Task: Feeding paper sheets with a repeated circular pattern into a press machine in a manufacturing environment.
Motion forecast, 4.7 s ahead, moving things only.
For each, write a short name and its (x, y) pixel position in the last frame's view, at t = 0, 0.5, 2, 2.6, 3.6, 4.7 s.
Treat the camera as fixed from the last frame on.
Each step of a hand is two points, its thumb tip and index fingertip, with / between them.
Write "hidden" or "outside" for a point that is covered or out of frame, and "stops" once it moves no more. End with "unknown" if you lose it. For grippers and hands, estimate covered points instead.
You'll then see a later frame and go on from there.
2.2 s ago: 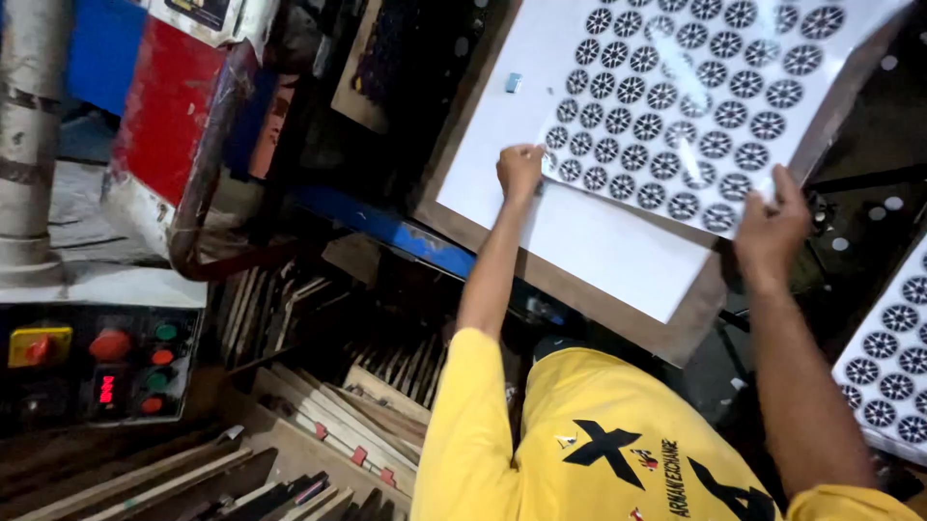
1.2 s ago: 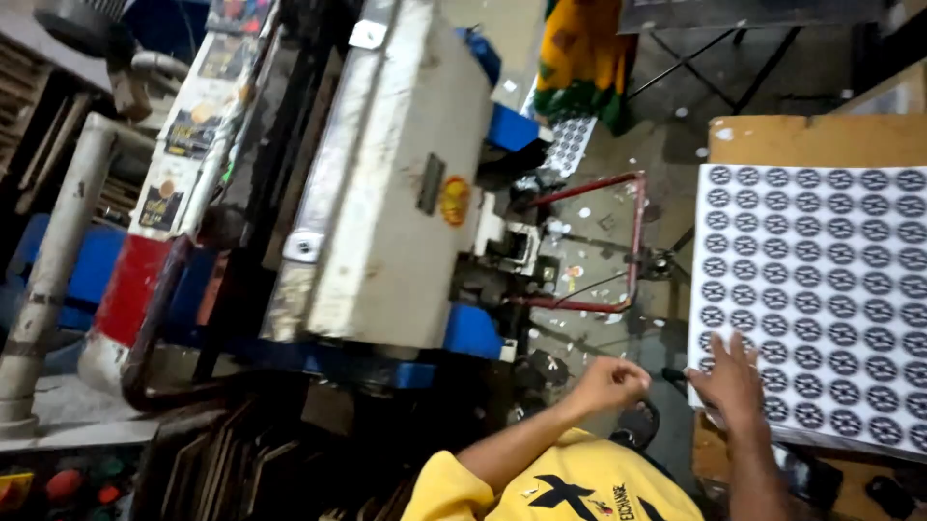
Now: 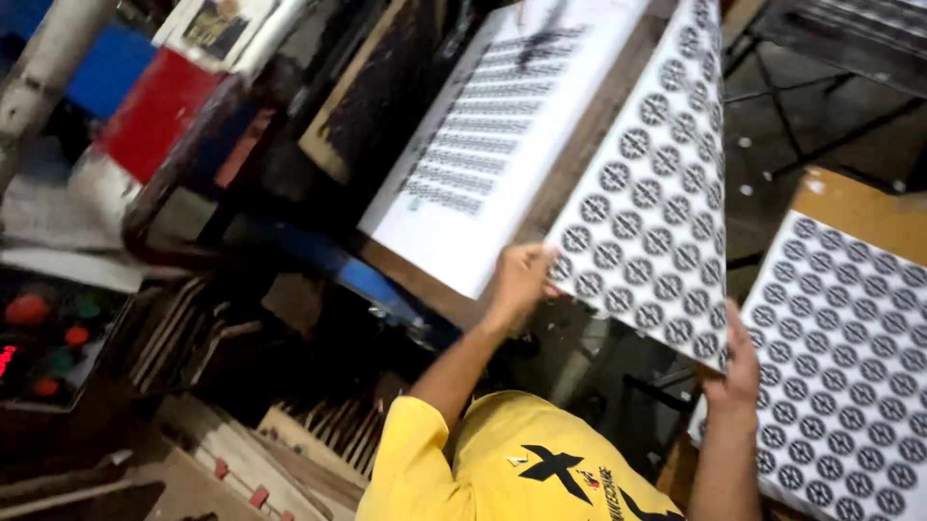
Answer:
wheel-pattern printed sheet: (655, 195) (564, 145) hidden (471, 141) hidden hidden
wheel-pattern printed sheet: (840, 376) (840, 376) (805, 347) (630, 158) hidden hidden
wheel-pattern printed sheet: hidden hidden hidden (801, 378) (801, 378) (748, 308)
left hand: (555, 251)/(563, 257) (455, 187)/(452, 188) (747, 385)/(750, 381) (494, 217)/(494, 228) (588, 324)/(587, 328) (681, 334)/(689, 326)
right hand: (728, 325)/(722, 299) (595, 246)/(610, 222) (847, 509)/outside (677, 272)/(683, 248) (665, 393)/(709, 384) (762, 433)/(760, 407)

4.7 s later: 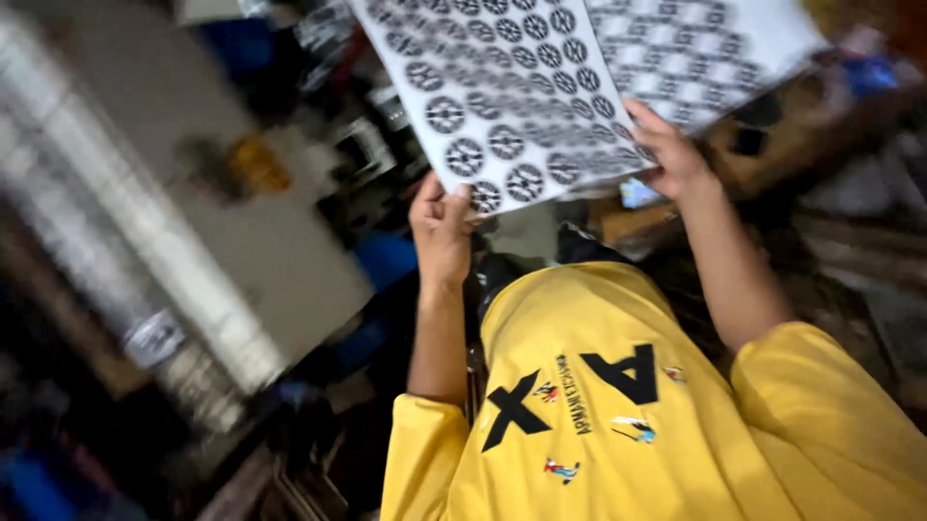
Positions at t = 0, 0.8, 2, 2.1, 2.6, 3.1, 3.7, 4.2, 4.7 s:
wheel-pattern printed sheet: (500, 80) (282, 150) hidden hidden hidden hidden hidden hidden hidden
wheel-pattern printed sheet: (688, 51) (688, 51) (590, 65) (585, 64) (410, 123) (272, 147) (135, 218) hidden hidden
wheel-pattern printed sheet: hidden hidden hidden hidden (638, 61) (638, 61) (638, 61) (574, 69) (570, 76)
left hand: (463, 190)/(464, 172) (278, 253)/(281, 259) (551, 158)/(562, 158) (557, 152)/(565, 148) (364, 231)/(381, 226) (270, 241)/(280, 247) (304, 315)/(311, 301) (542, 233)/(546, 229) (530, 163)/(532, 159)
right hand: (632, 135)/(616, 112) (369, 184)/(349, 155) (590, 146)/(594, 122) (663, 114)/(669, 89) (552, 144)/(528, 114) (369, 169)/(355, 144) (510, 168)/(508, 136) (548, 179)/(553, 167) (675, 120)/(700, 79)

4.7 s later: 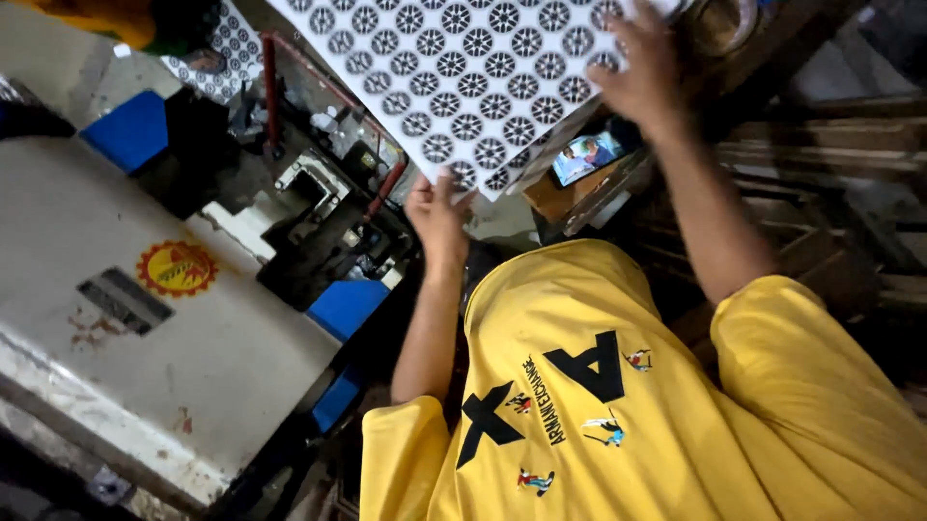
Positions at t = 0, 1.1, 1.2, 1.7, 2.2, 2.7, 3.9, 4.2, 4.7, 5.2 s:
wheel-pattern printed sheet: (463, 58) (213, 243) (202, 262) hidden hidden hidden hidden hidden hidden hidden
wheel-pattern printed sheet: hidden (468, 42) (468, 42) (468, 42) (452, 45) (417, 84) (44, 335) hidden hidden hidden
wheel-pattern printed sheet: hidden hidden hidden hidden hidden hidden (446, 71) (446, 71) (434, 34) (287, 178)
left hand: (444, 171)/(449, 163) (264, 326)/(274, 332) (245, 347)/(242, 349) (392, 372)/(389, 369) (442, 211)/(445, 206) (382, 192)/(390, 181) (267, 377)/(263, 389) (417, 270)/(413, 269) (443, 169)/(454, 161) (307, 273)/(313, 256)
right hand: (589, 71)/(602, 17) (297, 255)/(284, 244) (302, 265)/(281, 258) (452, 176)/(443, 129) (456, 178)/(460, 169) (579, 54)/(586, 0) (405, 159)/(390, 139) (465, 175)/(444, 125) (467, 140)/(468, 127) (477, 127)/(458, 103)

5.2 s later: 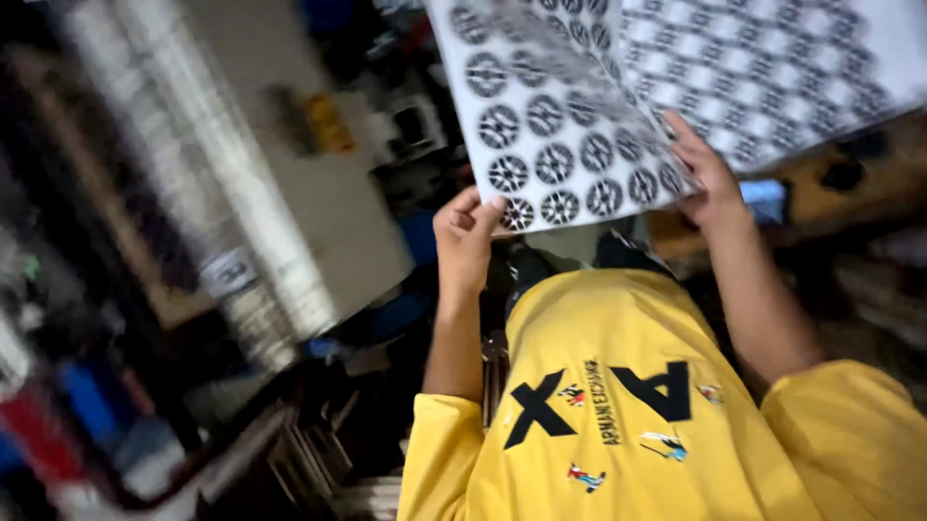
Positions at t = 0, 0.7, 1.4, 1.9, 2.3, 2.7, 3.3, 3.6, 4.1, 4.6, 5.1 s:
wheel-pattern printed sheet: (558, 101) (327, 139) hidden hidden hidden (230, 192) hidden hidden hidden hidden hidden
wheel-pattern printed sheet: (753, 65) (753, 65) (753, 65) (677, 52) (663, 70) (407, 118) (316, 141) (229, 146) stops
wheel-pattern printed sheet: hidden hidden hidden hidden hidden (688, 92) (688, 92) (688, 92) (688, 92) (692, 31) (708, 63)
left hand: (496, 199)/(505, 187) (333, 211)/(340, 216) (501, 235)/(517, 231) (605, 183)/(613, 193) (585, 155)/(587, 143) (366, 227)/(383, 222) (316, 222)/(320, 229) (291, 266)/(291, 256) (576, 300)/(592, 291) (581, 284)/(588, 277) (633, 269)/(656, 226)
right hand: (679, 146)/(665, 117) (441, 147)/(434, 126) (615, 186)/(639, 139) (628, 170)/(629, 173) (799, 129)/(830, 92) (565, 123)/(549, 92) (414, 161)/(404, 146) (528, 155)/(523, 127) (609, 177)/(612, 133) (605, 171)/(606, 170) (653, 149)/(657, 155)

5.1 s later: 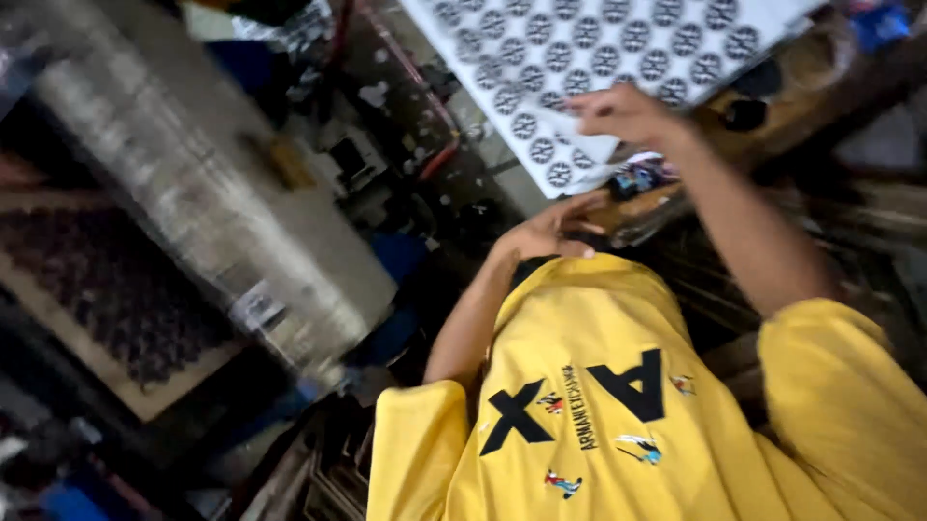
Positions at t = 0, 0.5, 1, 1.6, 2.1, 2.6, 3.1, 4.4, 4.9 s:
wheel-pattern printed sheet: (594, 43) (583, 47) (558, 19) (556, 19) (557, 61) (297, 149) (257, 182) hidden hidden
wheel-pattern printed sheet: hidden hidden hidden hidden hidden (378, 188) (378, 188) (580, 13) (363, 112)
left hand: (589, 253)/(601, 204) (564, 285)/(559, 286) (548, 269)/(541, 271) (556, 242)/(547, 245) (525, 151)/(525, 143) (301, 266)/(316, 259) (286, 269)/(291, 274) (536, 139)/(551, 144) (368, 216)/(378, 207)
right hand: (575, 133)/(581, 136) (583, 118)/(597, 125) (567, 118)/(580, 126) (556, 119)/(567, 125) (672, 66)/(696, 18) (438, 126)/(420, 97) (354, 180)/(340, 166) (576, 111)/(575, 101) (552, 89)/(535, 59)

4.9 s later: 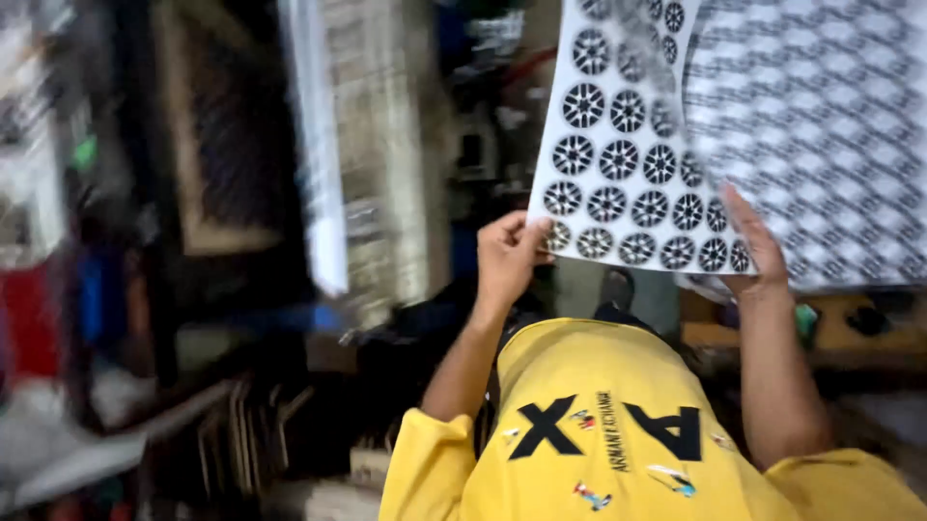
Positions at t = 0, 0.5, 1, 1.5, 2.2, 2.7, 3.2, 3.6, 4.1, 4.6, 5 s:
wheel-pattern printed sheet: (637, 137) (419, 109) (326, 117) (326, 117) (326, 117) (326, 117) hidden hidden hidden hidden hidden
wheel-pattern printed sheet: (818, 137) (818, 137) (818, 137) (818, 137) (744, 171) (481, 108) (400, 118) hidden hidden hidden (313, 152)
wheel-pattern printed sheet: hidden hidden hidden hidden hidden (737, 184) (737, 184) (737, 184) (739, 177) (738, 180) (548, 130)
left hand: (544, 216)/(552, 214) (373, 187)/(375, 193) (331, 213)/(331, 208) (608, 280)/(610, 277) (662, 217)/(666, 205) (403, 197)/(414, 201) (354, 209)/(353, 216) (387, 249)/(399, 255) (626, 282)/(628, 280) (662, 210)/(668, 202) (458, 213)/(465, 213)
right hand: (735, 214)/(728, 183) (507, 157)/(509, 130) (544, 193)/(546, 168) (655, 249)/(679, 219) (829, 248)/(866, 225) (601, 146)/(597, 123) (480, 175)/(479, 153) (620, 224)/(642, 188) (653, 247)/(653, 235) (827, 251)/(861, 226) (668, 177)/(654, 152)

